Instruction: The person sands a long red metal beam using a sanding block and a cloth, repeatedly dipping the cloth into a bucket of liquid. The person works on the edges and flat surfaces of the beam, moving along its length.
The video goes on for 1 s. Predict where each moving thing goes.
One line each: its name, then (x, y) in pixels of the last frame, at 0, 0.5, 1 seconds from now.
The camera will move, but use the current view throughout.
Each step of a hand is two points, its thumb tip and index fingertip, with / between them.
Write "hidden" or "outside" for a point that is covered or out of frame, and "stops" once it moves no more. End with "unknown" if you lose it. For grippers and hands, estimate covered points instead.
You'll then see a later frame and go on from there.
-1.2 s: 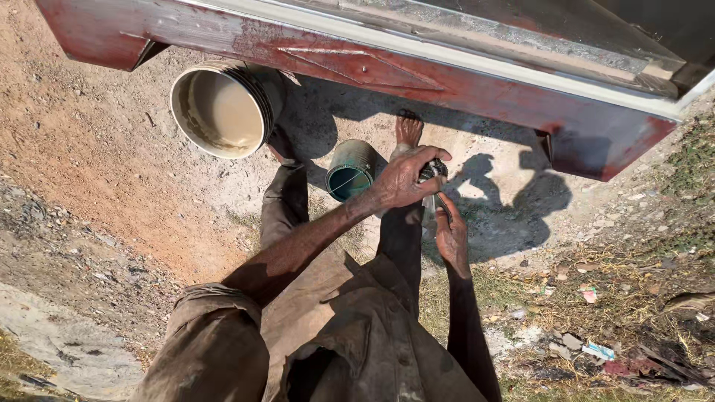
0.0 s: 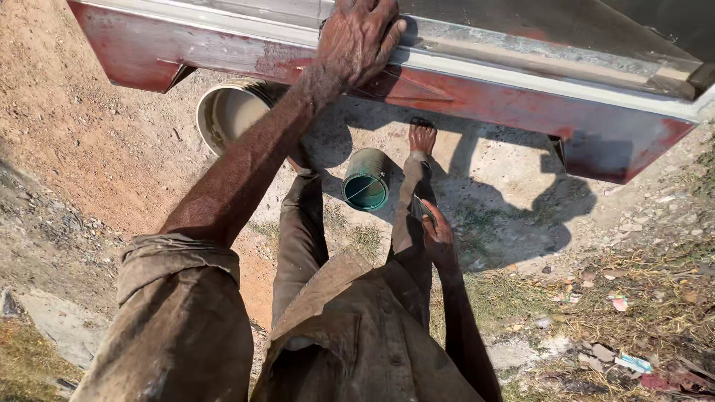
small flat grey sanding block: (418, 209) (448, 223) (447, 223)
left hand: (395, 28)/(388, 14) (594, 85)/(606, 60) unknown
right hand: (427, 216)/(426, 200) (456, 231)/(457, 217) (455, 233)/(457, 218)

